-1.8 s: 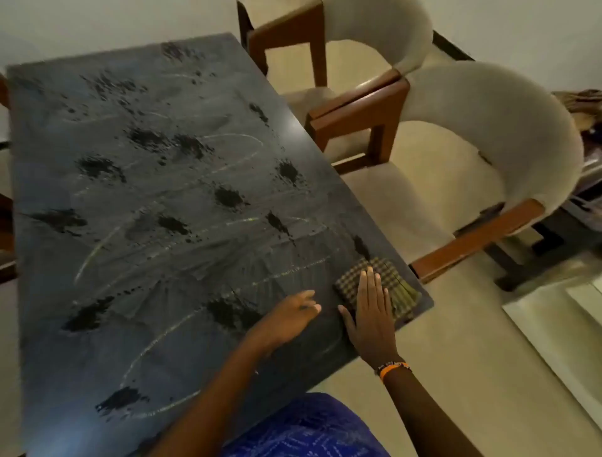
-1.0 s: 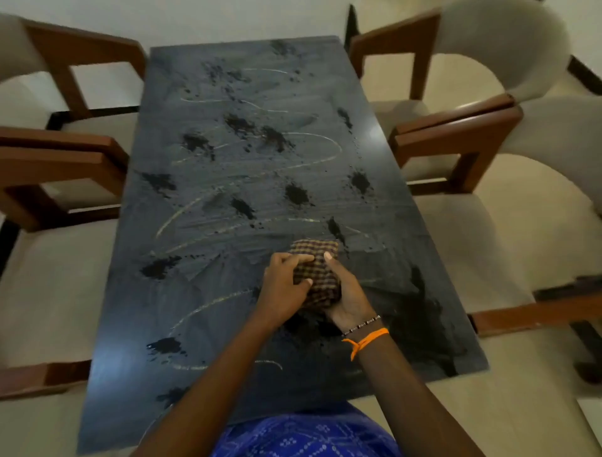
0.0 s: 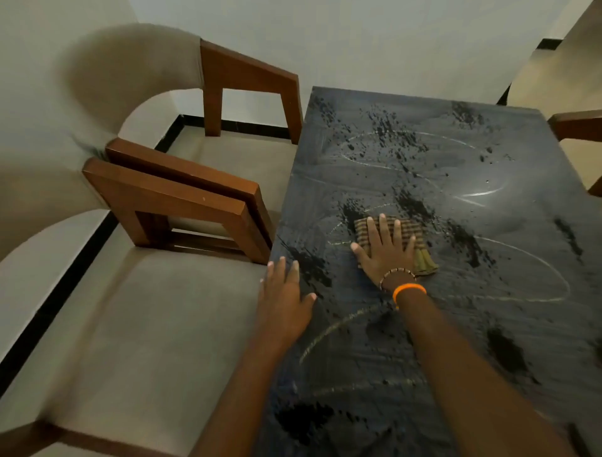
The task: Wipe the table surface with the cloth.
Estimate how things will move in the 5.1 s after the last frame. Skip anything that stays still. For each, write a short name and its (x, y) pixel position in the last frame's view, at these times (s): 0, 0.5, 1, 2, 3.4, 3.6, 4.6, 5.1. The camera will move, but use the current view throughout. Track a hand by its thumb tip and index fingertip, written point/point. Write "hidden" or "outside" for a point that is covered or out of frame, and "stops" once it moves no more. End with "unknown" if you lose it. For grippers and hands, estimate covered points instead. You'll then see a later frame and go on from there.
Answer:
checkered cloth: (393, 244) (299, 220) (440, 235) (419, 238) (493, 227) (592, 240) (544, 291) outside
left hand: (312, 286)/(290, 253) (304, 294)/(279, 243) (319, 298)/(294, 246) (318, 289)/(292, 246) (462, 321)/(438, 267) (496, 339)/(475, 280) (495, 345)/(476, 282) (503, 344)/(470, 291)
right hand: (355, 242)/(373, 217) (272, 237)/(272, 209) (405, 224)/(424, 205) (387, 236)/(403, 211) (466, 234)/(468, 208) (559, 237)/(568, 216) (512, 308)/(512, 275) outside

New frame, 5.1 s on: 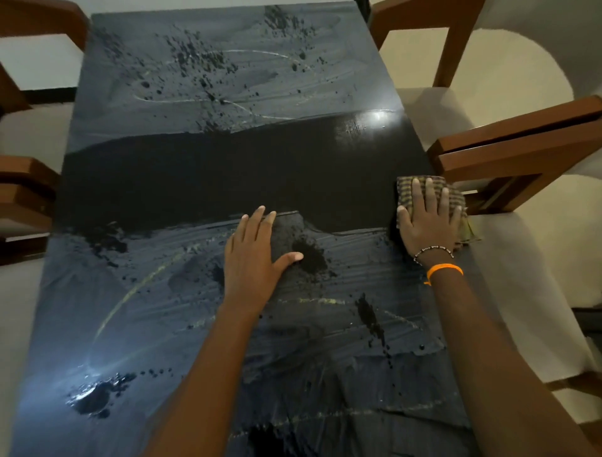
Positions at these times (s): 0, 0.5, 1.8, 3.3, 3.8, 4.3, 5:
checkered cloth: (432, 208) (193, 213) (92, 180) (134, 312) (186, 310) (379, 304) (275, 255)
left hand: (300, 249)/(270, 209) (107, 314)/(97, 286) (28, 315)/(54, 303) (9, 375)/(49, 377) (2, 377)/(22, 374) (253, 363)/(243, 401) (267, 365)/(255, 398)
right hand: (402, 210)/(418, 180) (155, 235)/(164, 197) (77, 210)/(60, 183) (103, 348)/(100, 307) (147, 333)/(155, 290) (347, 316)/(359, 277) (246, 284)/(249, 242)

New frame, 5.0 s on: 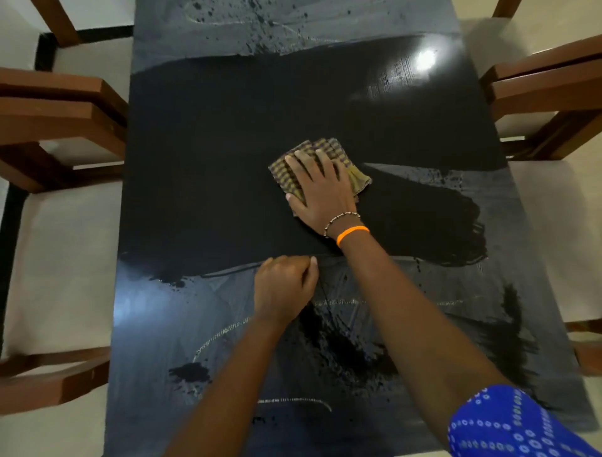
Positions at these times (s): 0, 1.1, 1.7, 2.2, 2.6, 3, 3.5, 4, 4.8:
checkered cloth: (318, 171) (512, 233) (502, 199) (437, 246) (232, 247) (153, 218) (155, 314) (250, 288) (398, 305)
left hand: (310, 257)/(300, 283) (404, 265)/(391, 287) (406, 263)/(390, 287) (341, 277)/(334, 307) (159, 314)/(164, 341) (107, 358)/(116, 374) (107, 358)/(119, 371) (103, 355)/(123, 363) (246, 397)/(241, 406)
right hand: (292, 195)/(294, 159) (483, 244)/(503, 210) (468, 206)/(486, 173) (396, 249)/(414, 214) (199, 270)/(202, 227) (136, 251)/(118, 219) (144, 352)/(121, 321) (217, 298)/(226, 259) (365, 310)/(385, 270)

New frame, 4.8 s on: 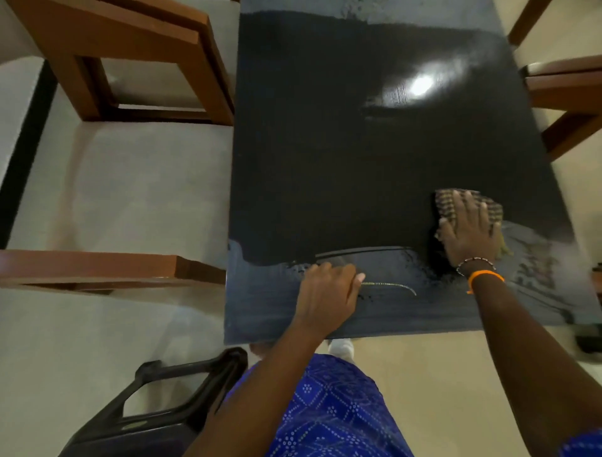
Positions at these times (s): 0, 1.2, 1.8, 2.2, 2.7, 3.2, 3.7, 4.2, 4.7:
checkered cloth: (469, 220) (560, 231) (565, 242) (559, 282) (470, 264) (507, 297) (308, 295) (387, 240) (267, 288)
left hand: (356, 273)/(346, 284) (491, 290)/(481, 305) (489, 288)/(473, 300) (492, 284)/(476, 300) (402, 295)/(388, 314) (398, 298)/(391, 316) (258, 296)/(267, 318) (222, 299)/(229, 317) (212, 300)/(227, 303)
right hand: (442, 222)/(455, 196) (544, 235)/(553, 211) (543, 249)/(552, 222) (524, 281)/(537, 256) (446, 288)/(442, 254) (474, 296)/(490, 265) (274, 322)/(274, 274) (357, 252)/(362, 213) (243, 328)/(222, 287)

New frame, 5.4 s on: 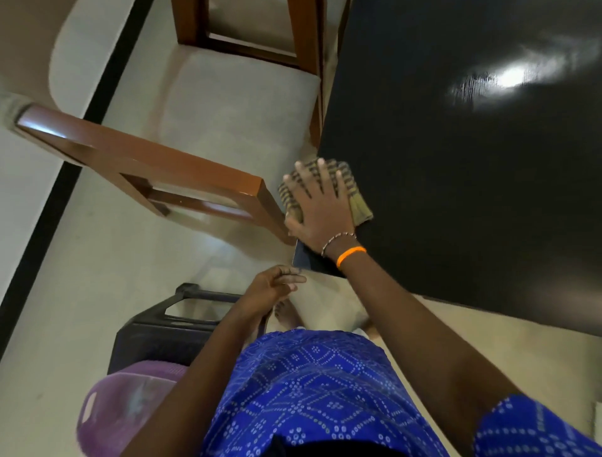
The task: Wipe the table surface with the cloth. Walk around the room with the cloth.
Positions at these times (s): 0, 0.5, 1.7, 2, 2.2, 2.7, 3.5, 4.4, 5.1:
checkered cloth: (324, 193) (354, 250) (450, 273) (566, 298) outside outside (530, 326) (286, 284) (178, 276)
left hand: (295, 287)/(302, 275) (298, 292)/(309, 280) (392, 311)/(404, 298) (466, 323)/(479, 312) (501, 332)/(515, 319) (526, 345)/(539, 335) (410, 316)/(413, 295) (241, 303)/(249, 281) (165, 263)/(196, 248)
right hand: (290, 216)/(288, 177) (330, 278)/(318, 242) (425, 301)/(415, 263) (529, 321)/(528, 285) (588, 331)/(594, 298) outside (545, 320)/(575, 327) (280, 278)/(319, 262) (172, 262)/(171, 226)

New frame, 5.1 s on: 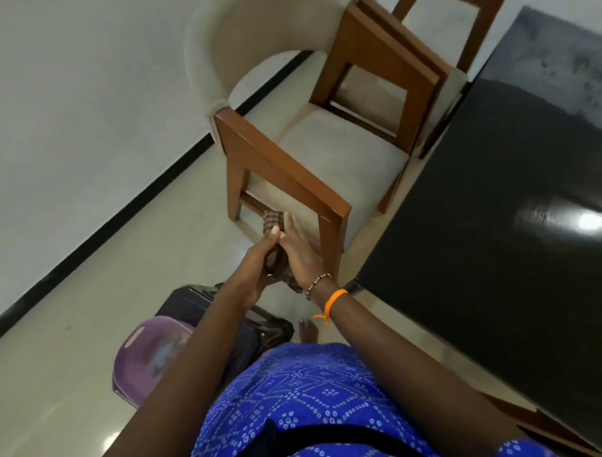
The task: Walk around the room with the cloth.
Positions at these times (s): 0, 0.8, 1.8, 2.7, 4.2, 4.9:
checkered cloth: (277, 245) (175, 141) outside outside outside outside
left hand: (281, 228)/(293, 233) (171, 134)/(181, 131) outside outside outside outside
right hand: (279, 232)/(285, 209) (188, 130)/(180, 140) outside outside outside outside

